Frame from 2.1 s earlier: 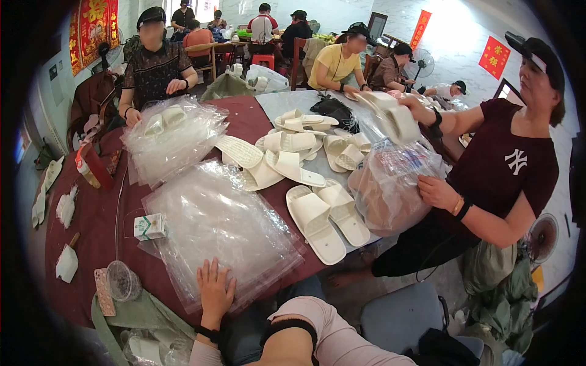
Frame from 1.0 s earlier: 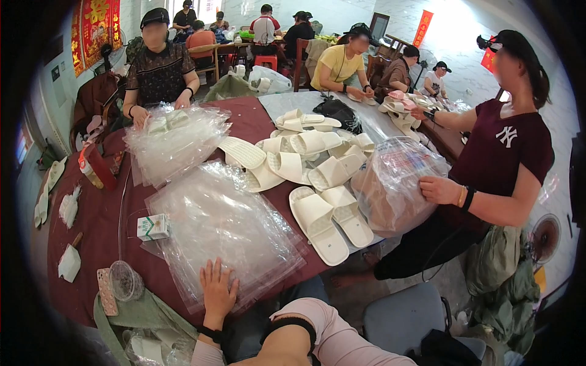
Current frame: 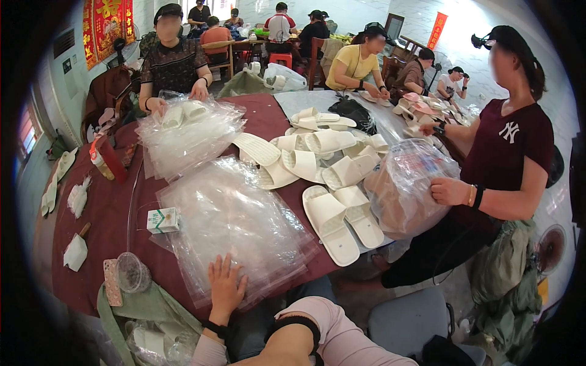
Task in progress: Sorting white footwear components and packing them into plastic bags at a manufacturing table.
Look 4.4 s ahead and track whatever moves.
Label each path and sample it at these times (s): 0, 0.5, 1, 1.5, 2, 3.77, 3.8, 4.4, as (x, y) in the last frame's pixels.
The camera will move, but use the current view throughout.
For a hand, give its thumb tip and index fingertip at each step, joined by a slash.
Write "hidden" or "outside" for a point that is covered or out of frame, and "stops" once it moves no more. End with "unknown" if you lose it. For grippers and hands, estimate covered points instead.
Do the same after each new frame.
pair of white slippers: (342, 220) (342, 220) (343, 215) (337, 203) (332, 208) (293, 287) (292, 286) (293, 274)
left hand: (244, 278)/(240, 267) (248, 276)/(243, 264) (260, 272)/(255, 260) (267, 274)/(263, 256) (269, 278)/(261, 256) (251, 262)/(254, 250) (252, 263)/(254, 250) (261, 273)/(268, 258)

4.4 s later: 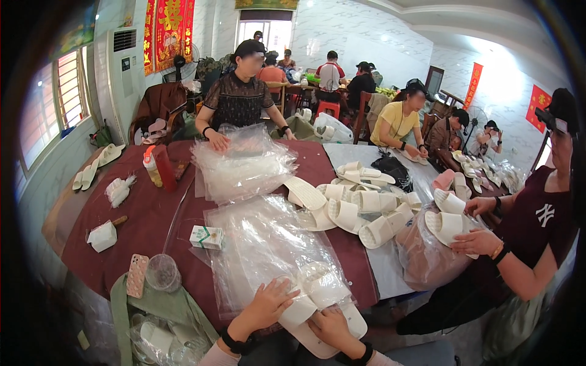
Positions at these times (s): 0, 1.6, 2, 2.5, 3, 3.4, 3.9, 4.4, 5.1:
pair of white slippers: (320, 307) (292, 272) (293, 270) (295, 265) (297, 268) (299, 267) (300, 265) (304, 264) (305, 271)
clear plastic bag: (279, 256) (285, 264) (289, 262) (291, 269) (294, 274) (296, 274) (298, 273) (300, 272) (305, 279)
left hand: (291, 302)/(300, 290) (264, 303)/(262, 295) (262, 302)/(263, 299) (262, 300)/(262, 292) (261, 302)/(262, 294) (264, 302)/(265, 292) (265, 302)/(265, 292) (260, 300)/(264, 292) (290, 323)/(295, 314)
right hand: (307, 323)/(311, 317) (275, 285)/(286, 271) (273, 315)/(279, 294) (273, 302)/(280, 283) (304, 314)/(308, 308) (301, 309)/(304, 311) (294, 312)/(300, 302) (275, 323)/(296, 298) (313, 311)/(316, 290)

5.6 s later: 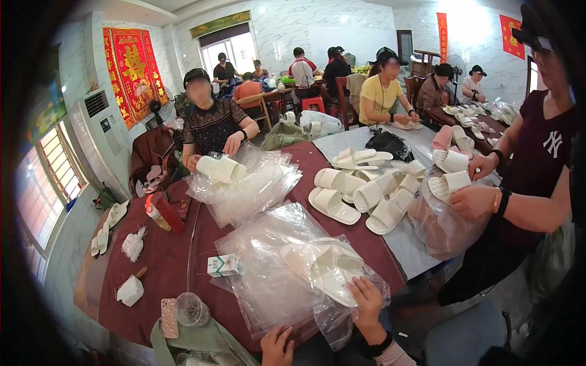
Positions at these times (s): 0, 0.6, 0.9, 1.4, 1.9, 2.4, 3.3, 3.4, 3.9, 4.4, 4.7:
pair of white slippers: (328, 270) (322, 261) (301, 269) (275, 285) (239, 317) (211, 339) outside stops
clear plastic bag: (328, 279) (322, 270) (303, 273) (280, 288) (243, 318) (216, 333) outside outside (215, 360) stops
left hand: (293, 342)/(289, 328) (253, 350)/(229, 340) (258, 358)/(230, 347) outside outside outside outside outside outside (267, 355)/(260, 350) (304, 308)/(296, 293)
right hand: (350, 300)/(349, 284) (350, 296)/(352, 285) (344, 307)/(344, 291) (334, 315)/(327, 301) (299, 336)/(293, 324) (256, 349)/(245, 343) (237, 365)/(233, 363) outside/(228, 360) outside (304, 294)/(302, 281) (315, 298)/(317, 281)

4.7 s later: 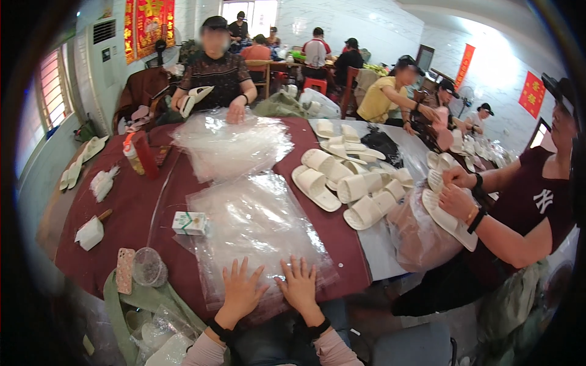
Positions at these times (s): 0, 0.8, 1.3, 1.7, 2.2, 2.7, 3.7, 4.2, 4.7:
white slipper: (372, 209) (372, 208) (347, 228) (347, 260) (339, 256) (340, 263) (274, 277) (273, 275) (280, 305)
white slipper: (363, 185) (363, 185) (363, 185) (363, 185) (363, 185) (348, 235) (306, 258) (305, 257) (296, 274)
right hand: (278, 278)/(284, 261) (350, 213)/(368, 199) (341, 222)/(350, 222) (346, 252)/(353, 243) (332, 243)/(337, 233) (348, 247)/(348, 245) (291, 277)/(298, 263) (279, 278)/(280, 270) (302, 315)/(291, 296)

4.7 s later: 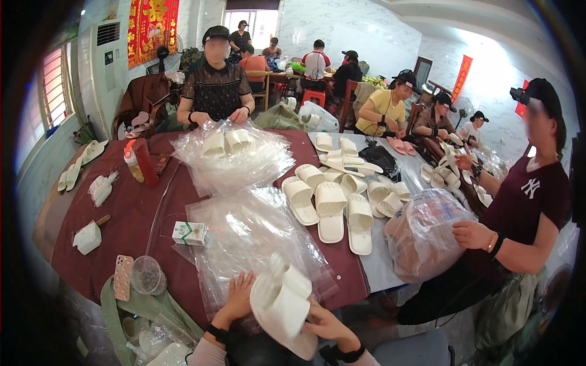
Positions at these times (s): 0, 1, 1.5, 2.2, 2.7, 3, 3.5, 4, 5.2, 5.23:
white slipper: (279, 316) (286, 327) (275, 278) (279, 277) (279, 258) (280, 258) (281, 253) stops
white slipper: (295, 285) (311, 299) (306, 274) (311, 269) (312, 270) (312, 270) (312, 267) (315, 258) stops
clear plastic bag: (256, 245) (262, 248) (289, 266) (291, 266) (293, 267) (295, 269) stops
left hand: (258, 296)/(256, 276) (278, 300)/(280, 280) (302, 324)/(309, 305) (274, 310)/(268, 288) (273, 309)/(273, 291) (273, 308)/(274, 292) stops
right hand: (301, 325)/(290, 306) (287, 334)/(290, 322) (281, 296)/(287, 282) (285, 319)/(278, 300) (279, 304)/(281, 301) (280, 302)/(283, 300) (280, 307)/(281, 299) (295, 301)/(299, 289) stops

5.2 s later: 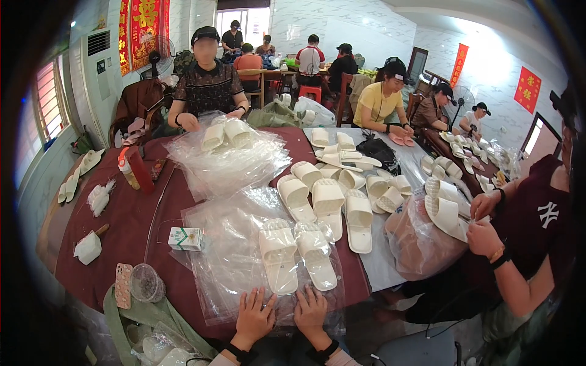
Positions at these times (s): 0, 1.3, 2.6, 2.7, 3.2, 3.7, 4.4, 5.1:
white slipper: (279, 255) (287, 263) (308, 276) (308, 279) (248, 295) (235, 306) (225, 303) (227, 306)
white slipper: (315, 255) (319, 255) (301, 247) (309, 250) (268, 257) (257, 271) (231, 259) (239, 264)
clear plastic bag: (294, 272) (293, 274) (301, 271) (303, 272) (258, 279) (250, 290) (233, 287) (233, 292)
left hand: (272, 312)/(274, 297) (262, 303)/(261, 293) (279, 310)/(270, 300) (288, 318)/(273, 302) (285, 342)/(280, 312) (272, 333)/(269, 312) (270, 318)/(265, 306) (269, 328)/(265, 312)
right hand: (298, 304)/(299, 291) (322, 304)/(317, 295) (339, 303)/(330, 296) (338, 304)/(329, 297) (309, 303)/(292, 300) (298, 323)/(286, 316) (270, 335)/(298, 300) (275, 331)/(271, 322)

